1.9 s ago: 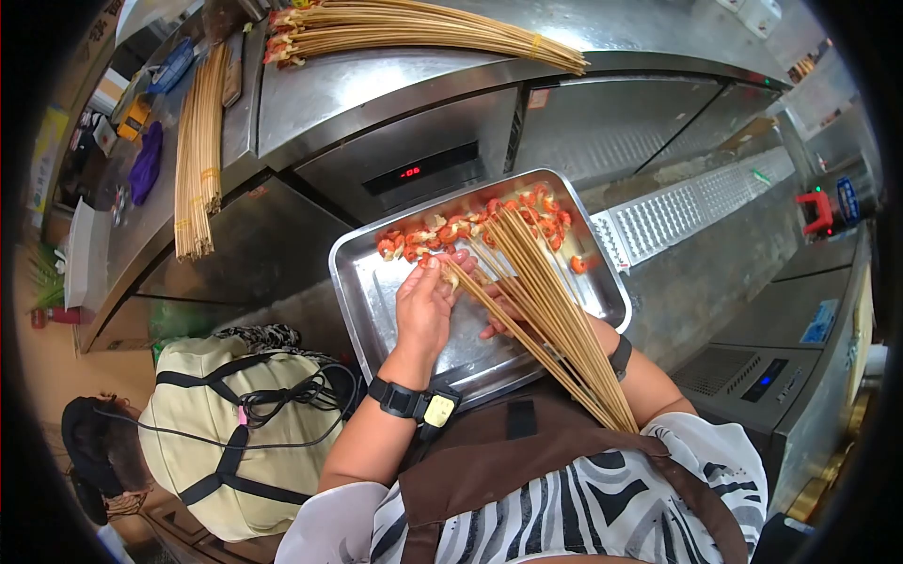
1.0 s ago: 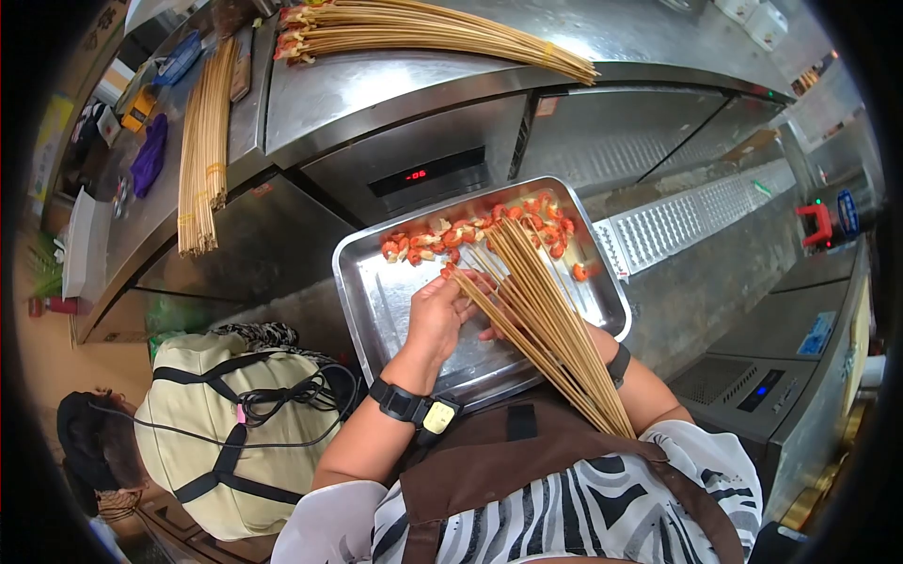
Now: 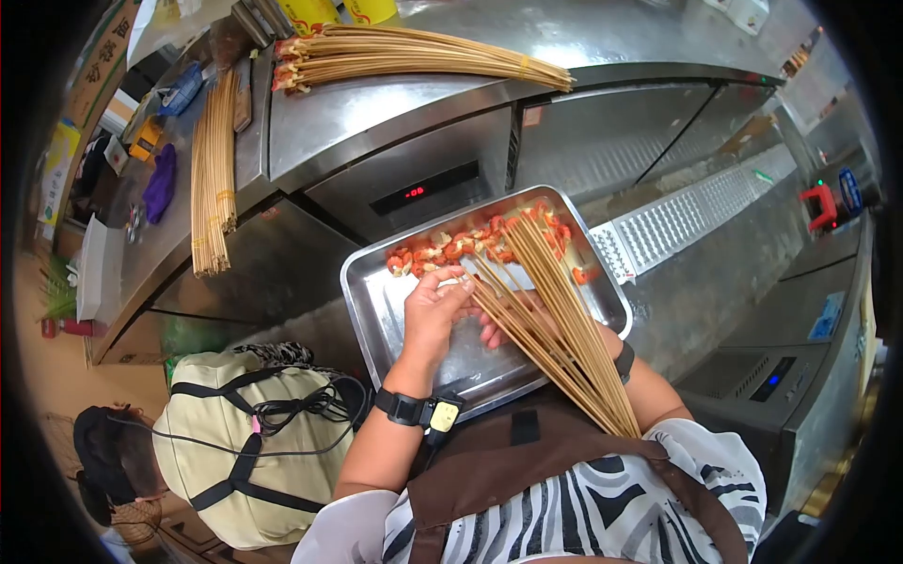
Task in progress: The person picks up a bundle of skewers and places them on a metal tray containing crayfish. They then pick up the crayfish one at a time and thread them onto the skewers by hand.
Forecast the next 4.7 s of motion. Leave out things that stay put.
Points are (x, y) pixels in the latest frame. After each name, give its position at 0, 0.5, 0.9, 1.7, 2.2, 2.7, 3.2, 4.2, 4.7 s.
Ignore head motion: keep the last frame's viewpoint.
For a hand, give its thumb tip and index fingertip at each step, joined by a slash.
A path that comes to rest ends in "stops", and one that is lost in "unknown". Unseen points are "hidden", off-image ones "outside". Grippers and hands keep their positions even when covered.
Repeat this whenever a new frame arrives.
red crayfish tail: hidden hidden hidden (405, 265) (441, 277) (445, 274) (445, 275) (451, 284) (455, 283)
left hand: (468, 283)/(463, 268) (464, 281)/(465, 262) (441, 272)/(442, 259) (420, 277)/(419, 265) (438, 279)/(443, 266) (438, 268)/(436, 256) (438, 269)/(440, 262) (445, 275)/(455, 276) (448, 277)/(456, 279)
right hand: (507, 316)/(482, 315) (501, 302)/(480, 313) (499, 305)/(477, 302) (495, 311)/(470, 295) (497, 315)/(473, 299) (499, 316)/(473, 299) (500, 317)/(472, 294) (496, 322)/(479, 313) (495, 317)/(483, 309)

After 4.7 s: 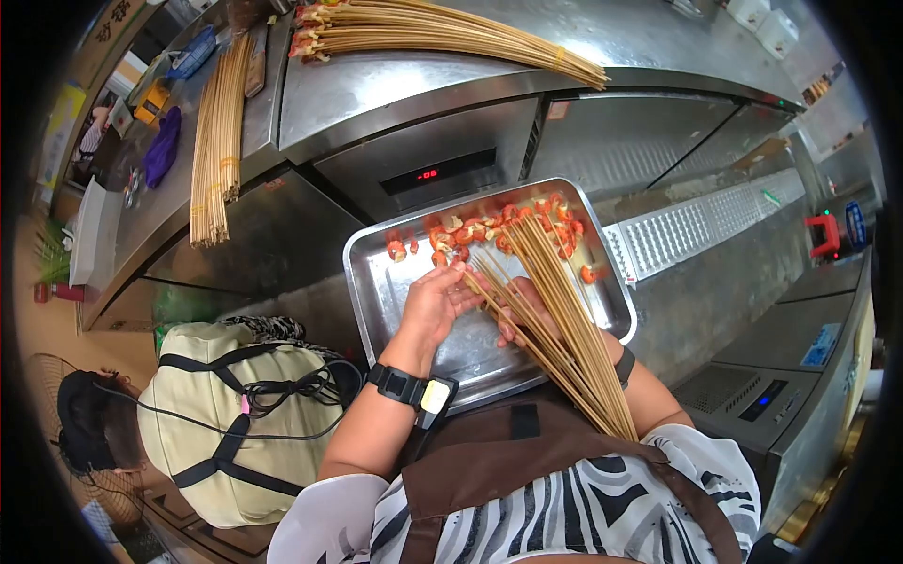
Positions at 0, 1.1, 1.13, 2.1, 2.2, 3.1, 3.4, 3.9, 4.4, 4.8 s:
red crayfish tail: (397, 250) (397, 250) (397, 250) (397, 250) (397, 250) (414, 253) (419, 254) (459, 265) stops
left hand: (457, 265)/(466, 267) (467, 271)/(474, 276) (468, 271)/(474, 277) (466, 268)/(473, 247) (473, 266)/(476, 243) (405, 257)/(401, 240) (421, 258)/(419, 250) (454, 261)/(457, 257) (459, 260)/(461, 248) (453, 254)/(460, 248)
right hand: (504, 311)/(491, 302) (503, 309)/(487, 307) (503, 310)/(486, 305) (525, 291)/(487, 296) (521, 290)/(486, 290) (502, 307)/(483, 292) stops

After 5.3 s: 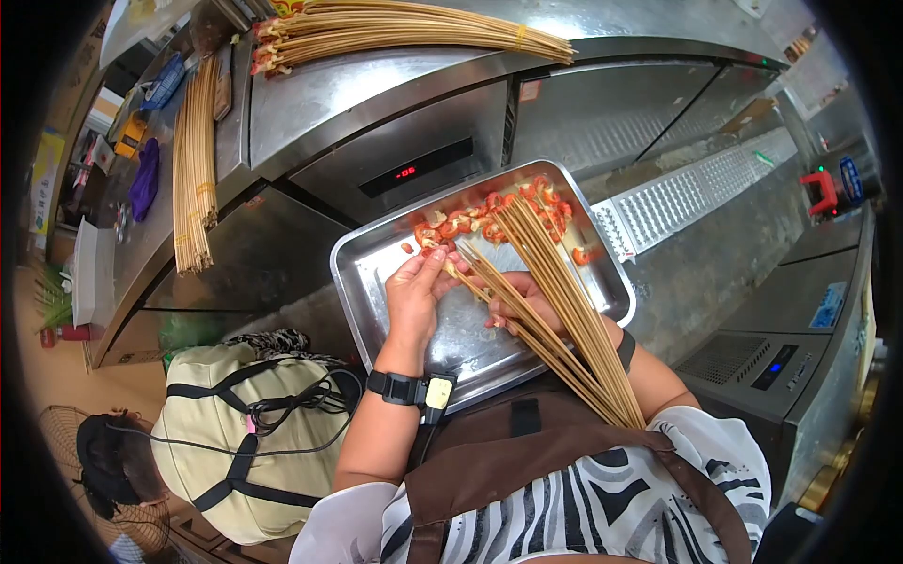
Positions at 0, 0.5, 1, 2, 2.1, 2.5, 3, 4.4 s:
red crayfish tail: (444, 261) (455, 267) (460, 278) (461, 278) (463, 278) hidden hidden hidden
left hand: (438, 252)/(448, 248) (449, 260)/(459, 259) (453, 265)/(464, 266) (455, 265)/(463, 272) (459, 268)/(461, 272) (464, 266)/(463, 247) (461, 271)/(459, 256) (446, 261)/(451, 253)
right hand: (493, 303)/(472, 285) (495, 310)/(470, 278) (494, 304)/(493, 290) (491, 302)/(483, 285) (497, 304)/(481, 287) (496, 313)/(479, 313) (497, 292)/(486, 295) (493, 297)/(466, 282)

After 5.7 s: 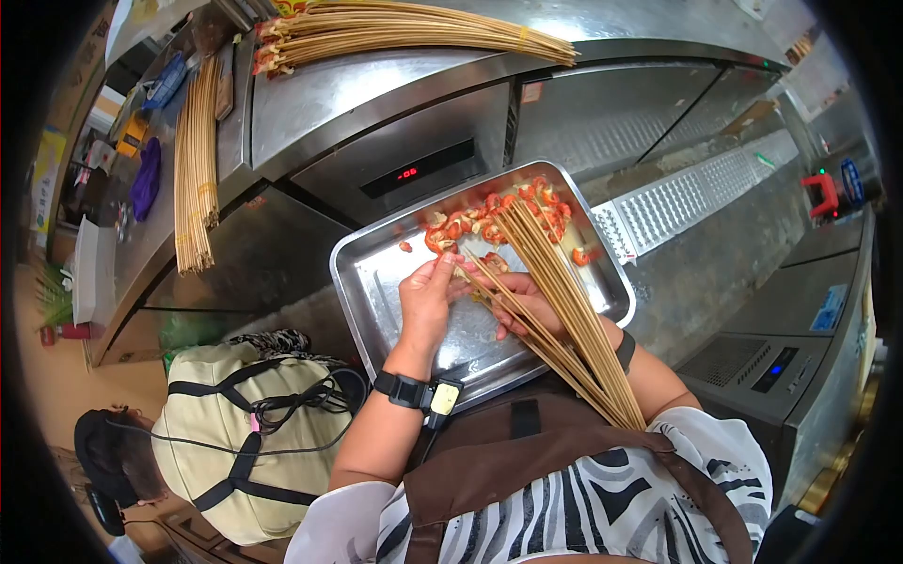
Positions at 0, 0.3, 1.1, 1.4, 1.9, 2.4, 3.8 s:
red crayfish tail: (456, 266) (459, 270) (472, 282) hidden hidden hidden hidden
left hand: (447, 257)/(462, 257) (453, 262)/(468, 264) (461, 270)/(453, 261) (477, 267)/(471, 248) (468, 274)/(463, 253) (434, 255)/(424, 237) (448, 251)/(448, 249)
right hand: (496, 299)/(471, 280) (498, 300)/(473, 285) (499, 309)/(484, 299) (494, 317)/(478, 313) (499, 296)/(486, 304) (493, 308)/(472, 295) (496, 305)/(477, 292)

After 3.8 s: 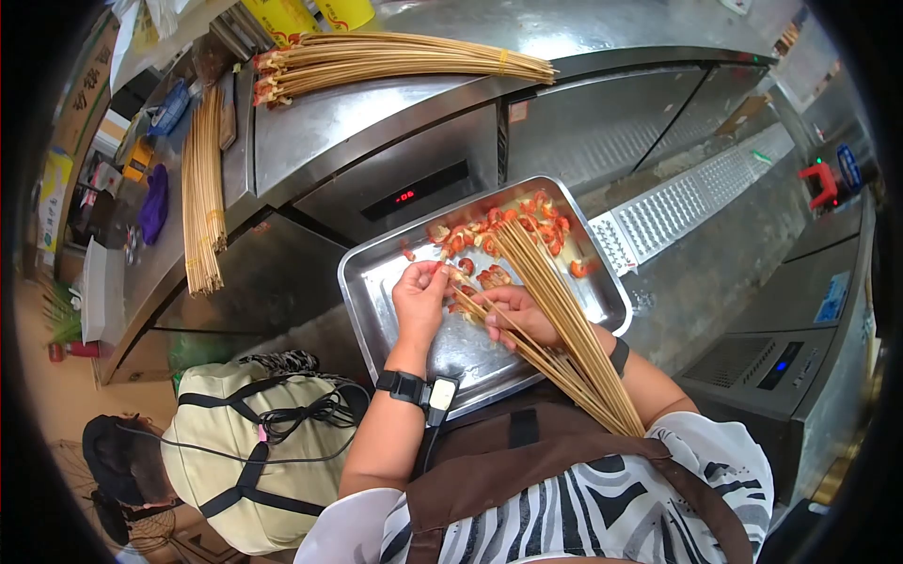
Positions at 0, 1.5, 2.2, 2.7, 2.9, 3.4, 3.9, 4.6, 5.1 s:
left hand: (444, 268)/(444, 266) (440, 266)/(441, 259) (441, 265)/(442, 258) (445, 272)/(452, 270) (449, 276)/(457, 274) (456, 277)/(462, 278) (468, 274)/(479, 264) (489, 276)/(490, 272) (454, 278)/(452, 269)

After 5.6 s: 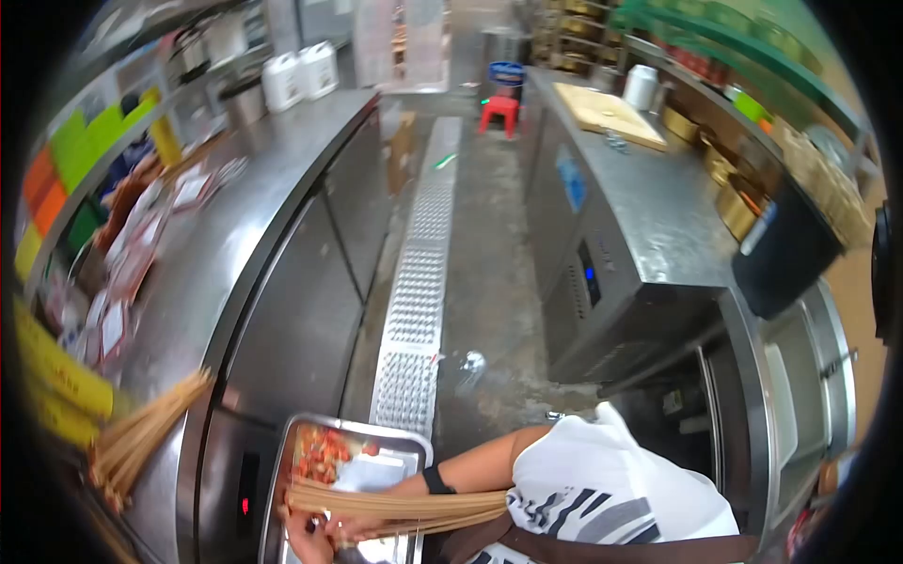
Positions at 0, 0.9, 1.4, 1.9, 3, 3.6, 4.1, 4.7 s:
left hand: (319, 521)/(315, 516) (306, 540)/(303, 535) (310, 538)/(300, 529) (298, 536)/(298, 530) (298, 527)/(297, 522) (300, 525)/(298, 519) (298, 527)/(306, 522) (299, 530)/(307, 524)
right hand: (342, 537)/(338, 540) (339, 533)/(320, 536) (332, 526)/(316, 520) (335, 531)/(321, 524) (334, 527)/(314, 526) (337, 523)/(318, 523) (336, 525)/(327, 529) (335, 525)/(329, 532)

